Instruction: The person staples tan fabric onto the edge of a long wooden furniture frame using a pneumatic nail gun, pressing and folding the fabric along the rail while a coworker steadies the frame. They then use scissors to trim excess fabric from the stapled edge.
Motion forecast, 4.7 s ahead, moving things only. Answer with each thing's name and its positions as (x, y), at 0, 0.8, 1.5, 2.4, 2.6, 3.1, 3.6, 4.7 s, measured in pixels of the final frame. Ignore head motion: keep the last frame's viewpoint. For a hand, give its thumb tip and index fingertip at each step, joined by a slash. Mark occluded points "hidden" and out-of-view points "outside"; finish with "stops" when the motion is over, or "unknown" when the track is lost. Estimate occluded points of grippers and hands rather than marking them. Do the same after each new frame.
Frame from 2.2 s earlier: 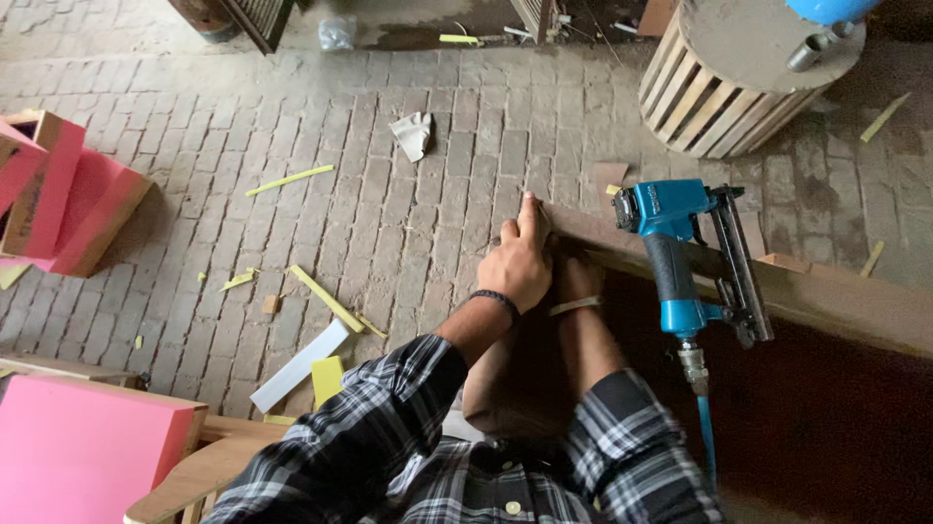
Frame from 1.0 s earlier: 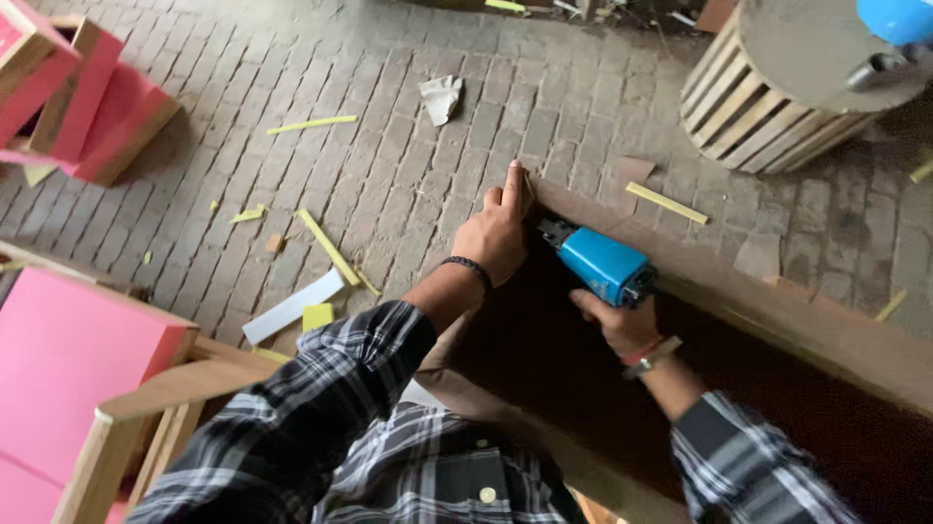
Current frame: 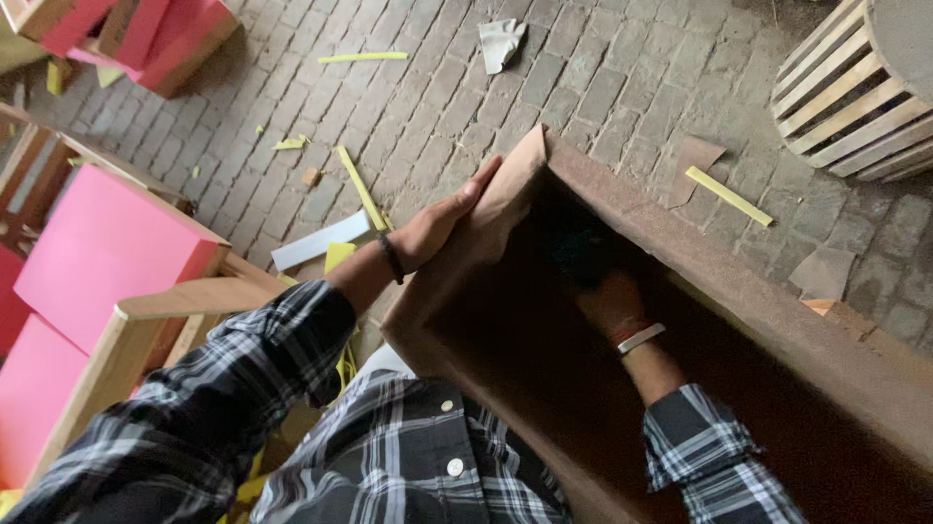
blue pneumatic staple gun: (583, 256) hidden hidden (599, 227) (601, 233) (555, 288) (536, 316) (592, 273)
tan upholstery fabric: (561, 160) (559, 151) (569, 157) (568, 154) (566, 156) (553, 145) (556, 140) (586, 195)
left hand: (476, 189)/(501, 165) (468, 221)/(481, 182) (506, 222)/(516, 149) (495, 222)/(515, 152) (492, 221)/(515, 151) (427, 253)/(453, 218) (395, 264)/(438, 246) (552, 155)/(577, 143)
right hand: (568, 279)/(580, 269) (546, 187)/(527, 177) (564, 287)/(560, 288) (571, 254)/(573, 241) (567, 258)/(581, 244) (539, 312)/(543, 303) (521, 335)/(532, 338) (548, 307)/(580, 297)

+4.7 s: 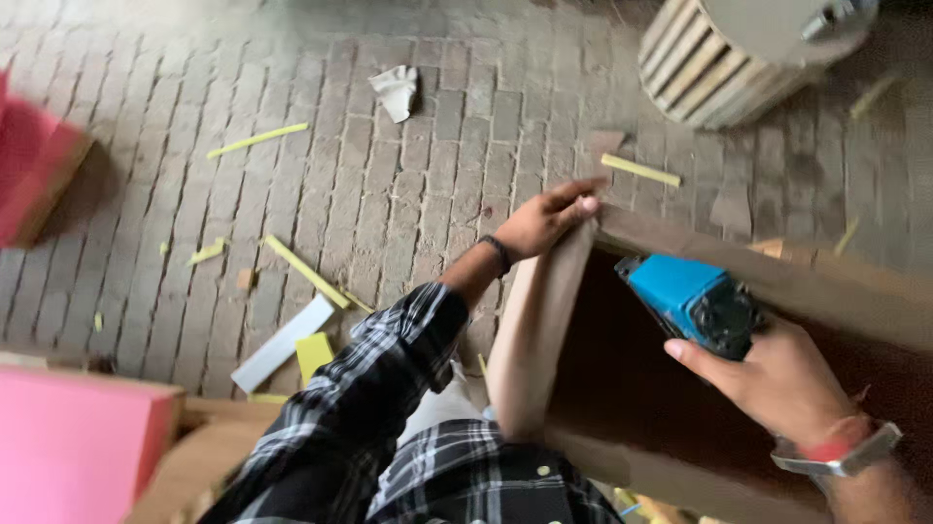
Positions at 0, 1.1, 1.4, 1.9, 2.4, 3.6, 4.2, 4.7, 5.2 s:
blue pneumatic staple gun: (691, 306) (518, 394) (513, 346) (508, 272) (500, 289) (462, 495) outside outside outside
tan upholstery fabric: (601, 226) (579, 257) (579, 257) (579, 257) (579, 257) (579, 257) (579, 257) (764, 456) (788, 475)
left hand: (592, 207)/(601, 188) (582, 164)/(592, 176) (582, 159)/(588, 177) (513, 204)/(583, 219) (585, 170)/(642, 178) (537, 429)/(615, 433) (756, 511)/(878, 522) (840, 472)/(826, 471) (810, 460)/(831, 473)
right hand: (676, 353)/(693, 332) (496, 367)/(496, 374) (494, 311)/(517, 327) (508, 247)/(525, 266) (495, 261)/(491, 277) (452, 454)/(440, 453) (540, 516)/(532, 518) outside outside

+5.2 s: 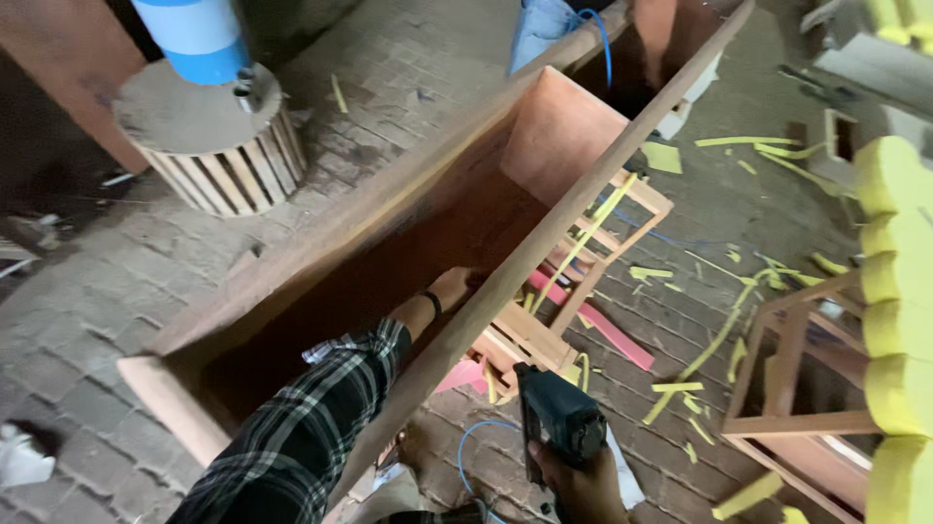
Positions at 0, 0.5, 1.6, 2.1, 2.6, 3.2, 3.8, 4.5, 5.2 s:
blue pneumatic staple gun: (560, 422) (547, 374) (540, 399) (541, 395) (583, 430) (546, 412) (478, 442) (544, 415) (656, 428)
left hand: (479, 282)/(494, 273) (471, 265)/(475, 273) (484, 260)/(486, 275) (446, 263)/(447, 278) (479, 303)/(482, 306) (403, 335)/(403, 300) (395, 345)/(410, 329) (476, 356)/(486, 326) (517, 299)/(519, 235)
right hand: (538, 448)/(546, 455) (521, 390)/(531, 379) (521, 420)/(525, 409) (518, 417)/(523, 420) (557, 452)/(562, 459) (519, 440)/(537, 412) (441, 464)/(449, 474) (514, 445)/(527, 440) (631, 449)/(635, 460)

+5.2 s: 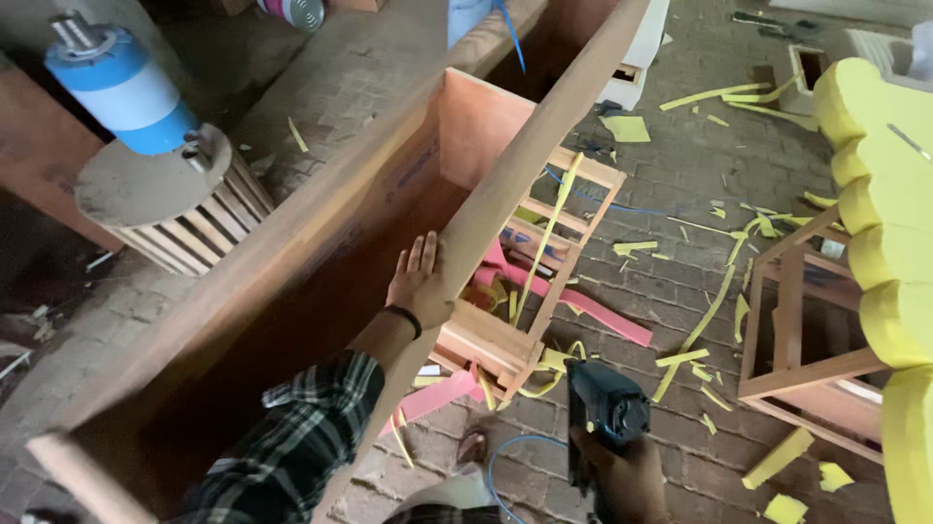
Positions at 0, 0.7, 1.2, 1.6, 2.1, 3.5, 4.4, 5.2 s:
blue pneumatic staple gun: (605, 410) (685, 273) (683, 154) (636, 76) (606, 12) (596, 36) (604, 19) (610, 6)
left hand: (449, 303)/(436, 240) (537, 179)/(525, 126) (571, 133)/(539, 90) (596, 73)/(559, 51) (580, 50)/(554, 66) (563, 42)/(557, 53) (588, 5)/(570, 13) outside
right hand: (581, 438)/(589, 449) (678, 283)/(690, 292) (706, 165)/(700, 159) (659, 85)/(650, 67) (625, 25)/outside (626, 25)/(595, 17) (635, 5)/(608, 1) outside

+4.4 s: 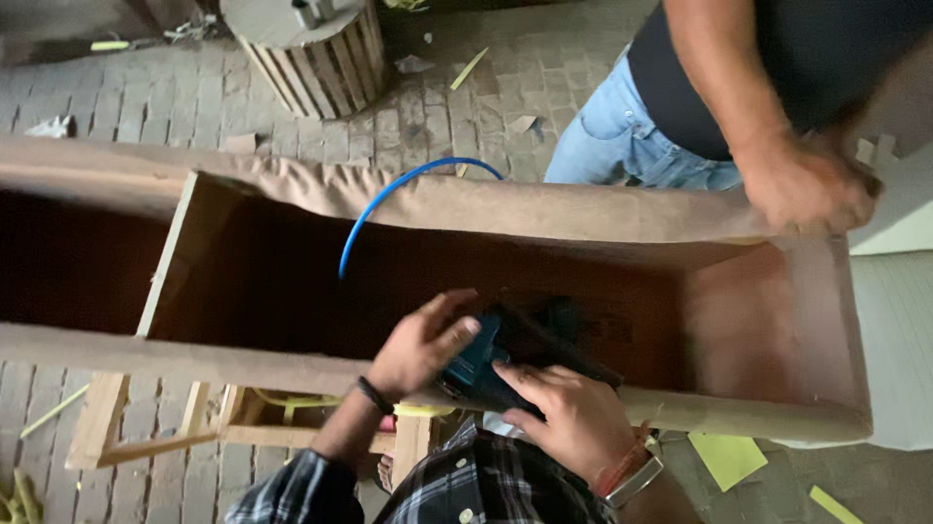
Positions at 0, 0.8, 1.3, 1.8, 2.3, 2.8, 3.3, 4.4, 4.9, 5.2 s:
blue pneumatic staple gun: (513, 364) (603, 358) (734, 380) (738, 376) (803, 397) (797, 406) (793, 383) stops
tan upholstery fabric: (561, 211) (561, 211) (561, 211) (561, 211) (561, 211) (561, 211) (589, 233) (598, 241) (589, 240) (581, 226)
left hand: (469, 324)/(471, 297) (577, 345)/(577, 308) (722, 375)/(707, 323) (706, 375)/(687, 322) (767, 397)/(728, 335) (772, 378)/(726, 316) (774, 304)/(747, 270) (806, 270)/(817, 262) (811, 244)/(827, 237) (787, 171)/(798, 163)
right hand: (504, 422)/(493, 360) (603, 424)/(598, 358) (741, 441)/(726, 377) (747, 430)/(742, 376) (827, 460)/(810, 409) (886, 383)/(863, 360) (807, 214)/(782, 207) (832, 238)/(822, 212) (821, 235)/(813, 219) (816, 235)/(806, 224)

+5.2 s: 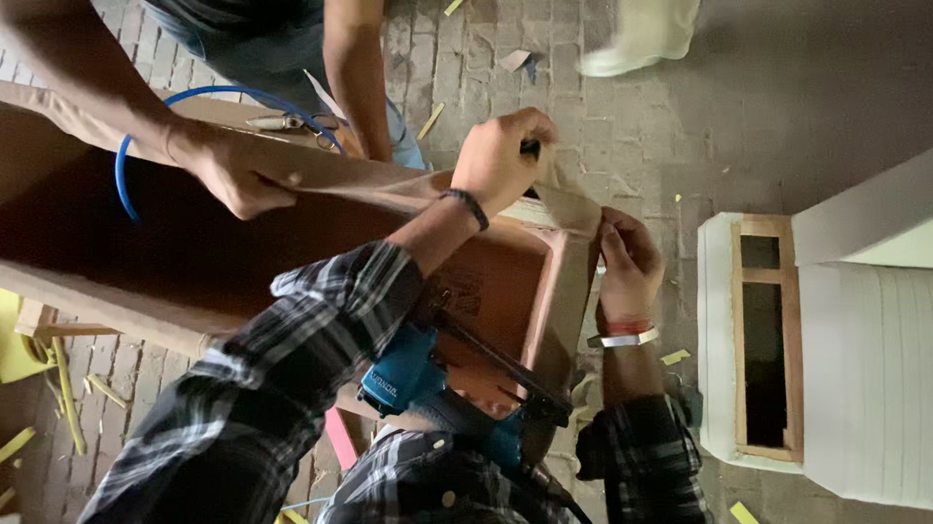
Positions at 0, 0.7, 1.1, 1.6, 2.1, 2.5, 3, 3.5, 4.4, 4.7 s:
blue pneumatic staple gun: (452, 390) (452, 390) (452, 390) (452, 390) (452, 390) (473, 348) (415, 311) (153, 325) (270, 299) (390, 279)
tan upholstery fabric: (415, 186) (392, 191) (381, 189) (397, 207) (469, 199) (452, 189) (427, 178) (427, 178) (433, 178) (472, 195)
left hand: (543, 147)/(555, 138) (559, 235)/(563, 221) (528, 237)/(558, 209) (513, 244)/(534, 236) (367, 235)/(371, 199) (336, 255)/(331, 226) (205, 236)/(204, 217) (109, 217)/(113, 202) (213, 171)/(234, 177) (269, 172)/(283, 169)
right hand: (608, 230)/(604, 215) (564, 231)/(593, 203) (589, 226)/(582, 208) (583, 244)/(572, 228) (531, 298)/(524, 288) (468, 392)/(469, 330) (404, 340)/(419, 283) (175, 362)/(153, 299) (270, 332)/(295, 279) (374, 318)/(405, 284)

